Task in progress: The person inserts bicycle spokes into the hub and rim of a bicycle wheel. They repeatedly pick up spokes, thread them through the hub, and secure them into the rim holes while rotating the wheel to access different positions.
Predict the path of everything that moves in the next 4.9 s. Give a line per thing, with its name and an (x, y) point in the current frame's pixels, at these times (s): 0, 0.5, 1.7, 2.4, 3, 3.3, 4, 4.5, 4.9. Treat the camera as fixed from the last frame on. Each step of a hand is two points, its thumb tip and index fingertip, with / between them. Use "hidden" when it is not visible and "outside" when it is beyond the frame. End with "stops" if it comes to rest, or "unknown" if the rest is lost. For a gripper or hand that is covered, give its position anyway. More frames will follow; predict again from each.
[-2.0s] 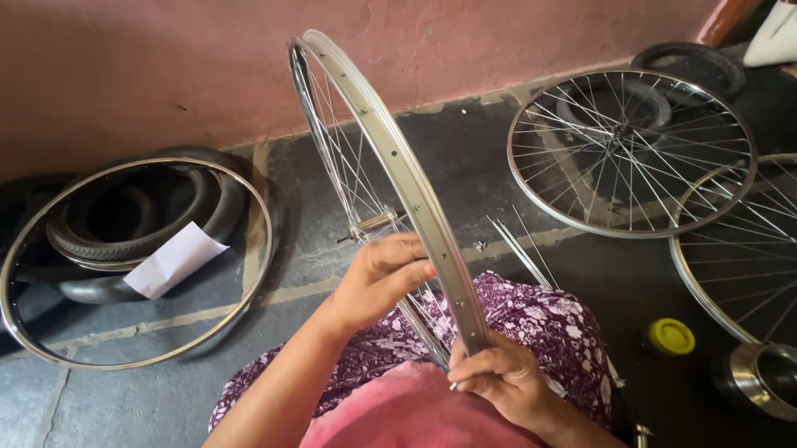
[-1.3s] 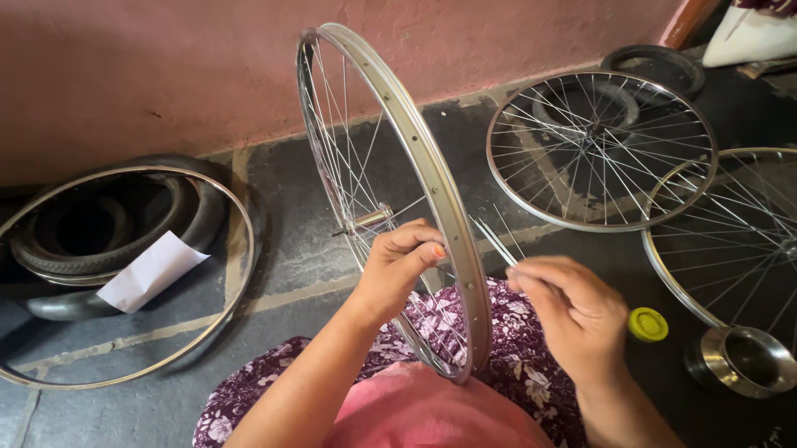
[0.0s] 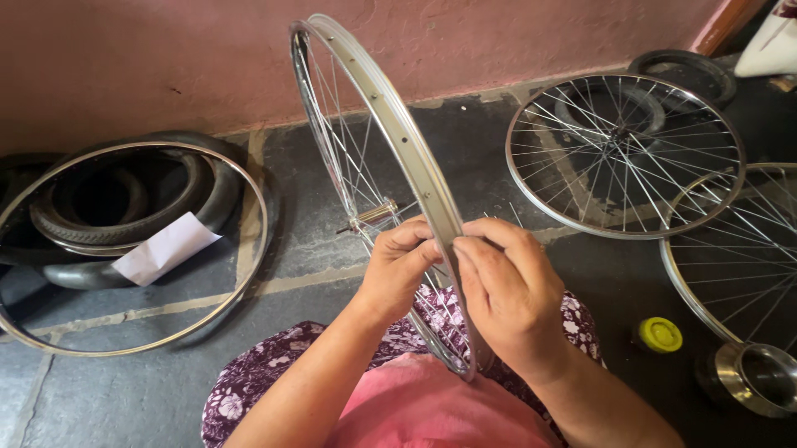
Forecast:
left hand: (444, 245)/(451, 239) (450, 245)/(458, 238) (441, 247)/(457, 248) (430, 256)/(440, 246) (432, 252)/(437, 242) (432, 256)/(440, 244) (441, 258)/(447, 243) (438, 250)/(450, 247) (435, 258)/(440, 251)
right hand: (462, 250)/(462, 237) (470, 253)/(465, 236) (469, 284)/(465, 256) (457, 342)/(494, 315) (460, 265)/(452, 247) (458, 275)/(451, 259) (454, 265)/(453, 253) (463, 291)/(472, 261) (453, 266)/(444, 249)

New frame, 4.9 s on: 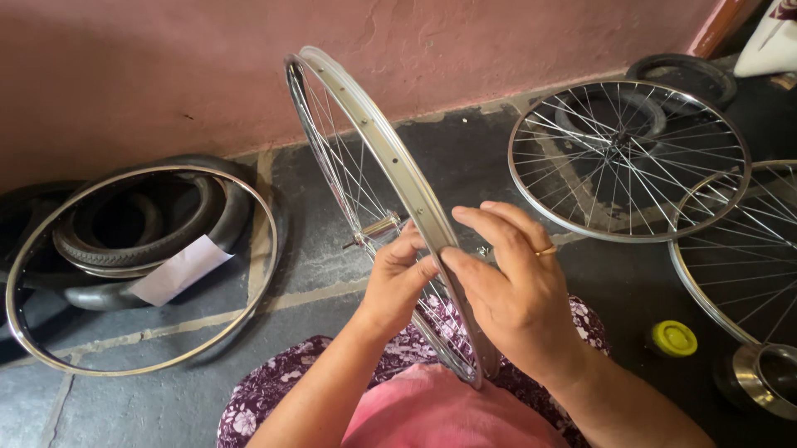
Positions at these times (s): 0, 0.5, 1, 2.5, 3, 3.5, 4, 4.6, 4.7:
partly laced silver bicycle wheel: (386, 221) (385, 221) (384, 224) (330, 211) (313, 206) (304, 203) stops
thin steel spoke: hidden hidden hidden (540, 249) (540, 249) (539, 242) (540, 229) (441, 217) (438, 214)
left hand: (442, 261)/(446, 254) (438, 264)/(437, 254) (445, 258)/(451, 249) (289, 313)/(259, 250) (280, 363)/(245, 312) (251, 335)/(217, 276) (234, 340)/(205, 284) (238, 343)/(208, 291) (241, 345)/(213, 291)
right hand: (459, 266)/(449, 249) (453, 274)/(445, 256) (458, 299)/(472, 264) (379, 354)/(361, 352) (554, 287)/(570, 285) (552, 285)/(563, 287) (580, 256)/(578, 253) (514, 243)/(502, 229) (511, 242)/(498, 228)

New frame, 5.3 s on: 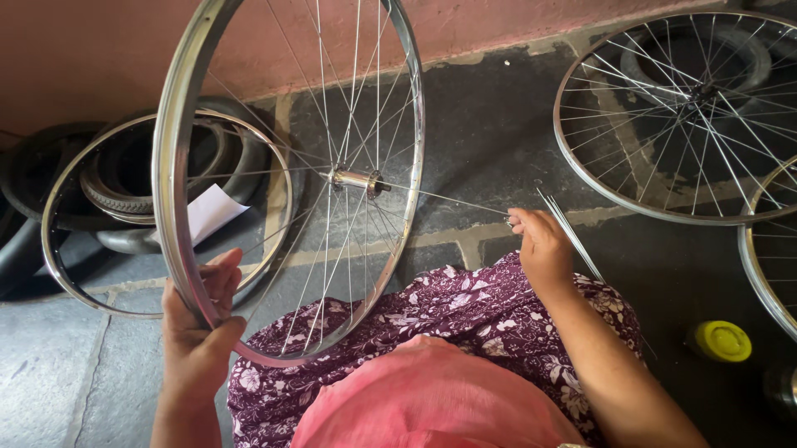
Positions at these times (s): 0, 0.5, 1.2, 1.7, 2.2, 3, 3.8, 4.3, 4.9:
partly laced silver bicycle wheel: (305, 172) (313, 171) (333, 180) (332, 177) (325, 179) (327, 181) (325, 186) (326, 188) (304, 186)
thin steel spoke: (442, 198) (376, 180) (315, 192) (317, 192) (295, 188) (301, 185) hidden hidden hidden
left hand: (239, 324)/(209, 268) (242, 322)/(218, 265) (241, 233)/(260, 223) (254, 191)/(264, 185) (204, 183)/(208, 184) (270, 109)/(240, 97) (274, 318)/(282, 257) (302, 310)/(275, 271) (274, 330)/(265, 311)
right hand: (528, 224)/(514, 209) (461, 184)/(476, 174) (373, 196)/(388, 167) (371, 199)/(381, 175) (368, 198)/(379, 175) (370, 198)/(380, 176) (371, 195)/(384, 167) (341, 252)/(321, 242) (361, 248)/(336, 233)

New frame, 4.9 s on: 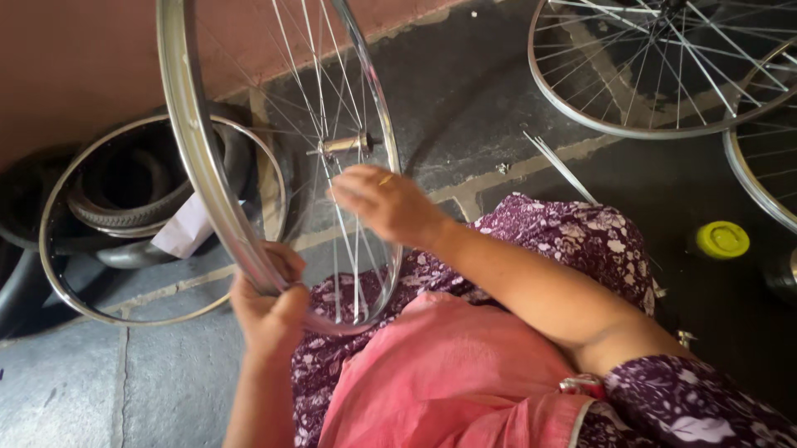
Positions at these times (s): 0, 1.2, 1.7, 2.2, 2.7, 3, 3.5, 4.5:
partly laced silver bicycle wheel: (301, 142) (318, 78) (363, 114) (376, 150) (388, 141) (380, 145) (378, 145) (364, 150)
small metal spoke nipple: hidden hidden hidden (488, 302) (501, 308) (534, 263) (480, 192) hidden
left hand: (298, 286)/(286, 269) (241, 107)/(233, 81) (414, 163)/(405, 145) (456, 209)/(472, 196) (463, 210)/(472, 201) (451, 194)/(464, 190) (455, 195)/(464, 187) (449, 198)/(459, 188)
right hand: (365, 203)/(339, 190) (507, 155)/(508, 157) (478, 239)/(464, 248) (496, 300)/(485, 309) (505, 306)/(496, 311) (536, 261)/(523, 253) (494, 196)/(493, 182) (466, 206)/(459, 189)

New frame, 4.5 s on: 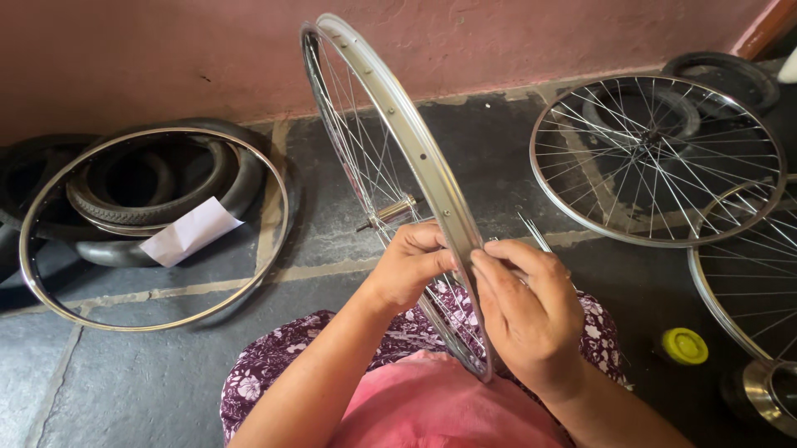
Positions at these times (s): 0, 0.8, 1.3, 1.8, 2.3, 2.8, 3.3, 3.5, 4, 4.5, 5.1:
partly laced silver bicycle wheel: (397, 203) (396, 203) (400, 202) (399, 203) (399, 203) (399, 204) (378, 179) (347, 183) (334, 181) (343, 171) (353, 178)
left hand: (460, 259)/(469, 252) (464, 256)/(479, 251) (458, 255)/(473, 259) (455, 262)/(467, 255) (455, 261)/(465, 255) (454, 257)/(467, 260) (376, 221)/(376, 188) (323, 229)/(282, 177) (278, 258)/(256, 203) (244, 240)/(241, 179) (253, 257)/(250, 195)
right hand: (480, 268)/(479, 252) (494, 287)/(475, 257) (488, 318)/(502, 284) (471, 348)/(518, 308) (472, 348)/(515, 310) (471, 349)/(512, 315) (395, 328)/(423, 263) (319, 362)/(311, 315) (325, 379)/(306, 338) (389, 261)/(380, 230) (343, 233)/(321, 217)

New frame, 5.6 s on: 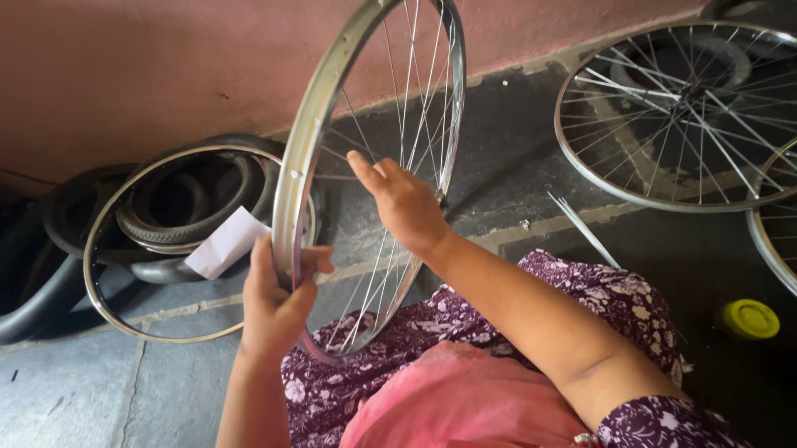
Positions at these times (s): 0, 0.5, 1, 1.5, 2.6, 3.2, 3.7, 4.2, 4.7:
partly laced silver bicycle wheel: (376, 178) (369, 177) (368, 175) (369, 179) (344, 154) (354, 148) (354, 144) (362, 145) (406, 171)
left hand: (307, 281)/(287, 230) (305, 300)/(290, 256) (340, 326)/(314, 300) (329, 230)/(324, 166) (290, 249)/(279, 174) (278, 228)/(272, 152) (280, 233)/(275, 158) (328, 253)/(318, 173) (467, 233)/(438, 172)
right hand: (382, 187)/(354, 155) (385, 174)/(393, 171) (376, 180)/(366, 182) (372, 194)/(364, 200) (533, 221)/(526, 209) (531, 218)/(528, 220) (536, 221)/(535, 223) (495, 201)/(493, 202) (455, 351)/(451, 342)

